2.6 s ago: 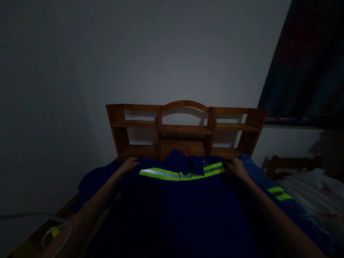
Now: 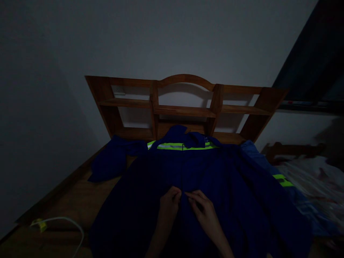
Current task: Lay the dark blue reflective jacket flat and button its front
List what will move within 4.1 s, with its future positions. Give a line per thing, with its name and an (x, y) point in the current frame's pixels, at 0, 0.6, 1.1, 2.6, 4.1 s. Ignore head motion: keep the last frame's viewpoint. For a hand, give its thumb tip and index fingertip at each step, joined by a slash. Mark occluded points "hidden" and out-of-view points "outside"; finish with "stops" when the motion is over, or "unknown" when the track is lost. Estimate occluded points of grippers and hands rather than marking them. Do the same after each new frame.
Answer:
left hand: (180, 191)/(182, 196) (179, 194)/(180, 188) (179, 190)/(179, 188) (179, 196)/(181, 186) (181, 194)/(185, 188)
right hand: (192, 199)/(186, 192) (186, 191)/(184, 193) (184, 193)/(185, 193) (185, 198)/(183, 195) (187, 188)/(186, 193)

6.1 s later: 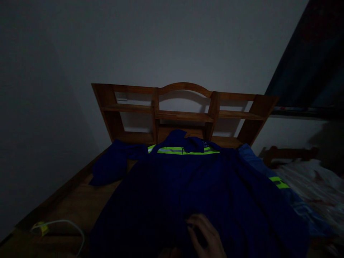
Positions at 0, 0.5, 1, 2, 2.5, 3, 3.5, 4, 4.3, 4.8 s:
dark blue reflective jacket: (184, 191) (183, 196) (182, 208) (188, 211) stops
right hand: (193, 229)/(188, 222) (192, 233)/(185, 225) (198, 255)/(191, 243) (216, 239)/(214, 236) (206, 248)/(207, 242) (193, 249)/(189, 239) (193, 242)/(193, 241) (195, 242)/(196, 239) (195, 241)/(196, 236) (191, 243)/(192, 243)

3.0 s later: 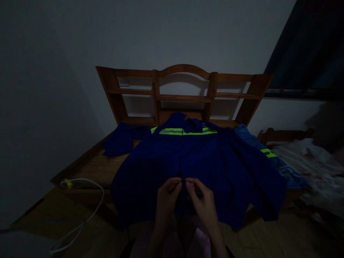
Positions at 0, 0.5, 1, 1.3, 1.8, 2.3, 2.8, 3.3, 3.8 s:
left hand: (182, 183)/(182, 181) (181, 184)/(184, 183) (184, 184)/(187, 182) (186, 184)/(188, 182) (183, 183)/(181, 179) (181, 185)/(180, 180) (181, 183)/(179, 180) (183, 184)/(182, 180) (189, 187)/(189, 183)
right hand: (189, 185)/(186, 181) (189, 183)/(189, 184) (190, 183)/(191, 183) (190, 184)/(191, 182) (188, 185)/(188, 185) (188, 185)/(186, 185) (189, 185)/(187, 187) (190, 183)/(190, 186) (195, 183)/(194, 186)

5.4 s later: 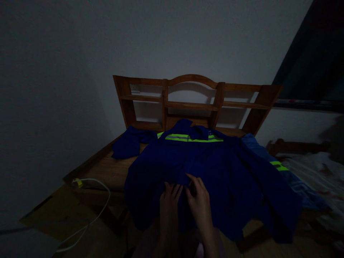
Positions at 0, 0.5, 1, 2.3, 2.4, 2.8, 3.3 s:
left hand: (174, 185)/(177, 183) (181, 199)/(180, 191) (169, 183)/(172, 182) (186, 190)/(187, 194) (185, 191)/(188, 195) (184, 193)/(189, 201) (190, 192)/(193, 200)
right hand: (190, 188)/(187, 175) (190, 193)/(191, 194) (196, 190)/(197, 188) (195, 194)/(193, 193) stops

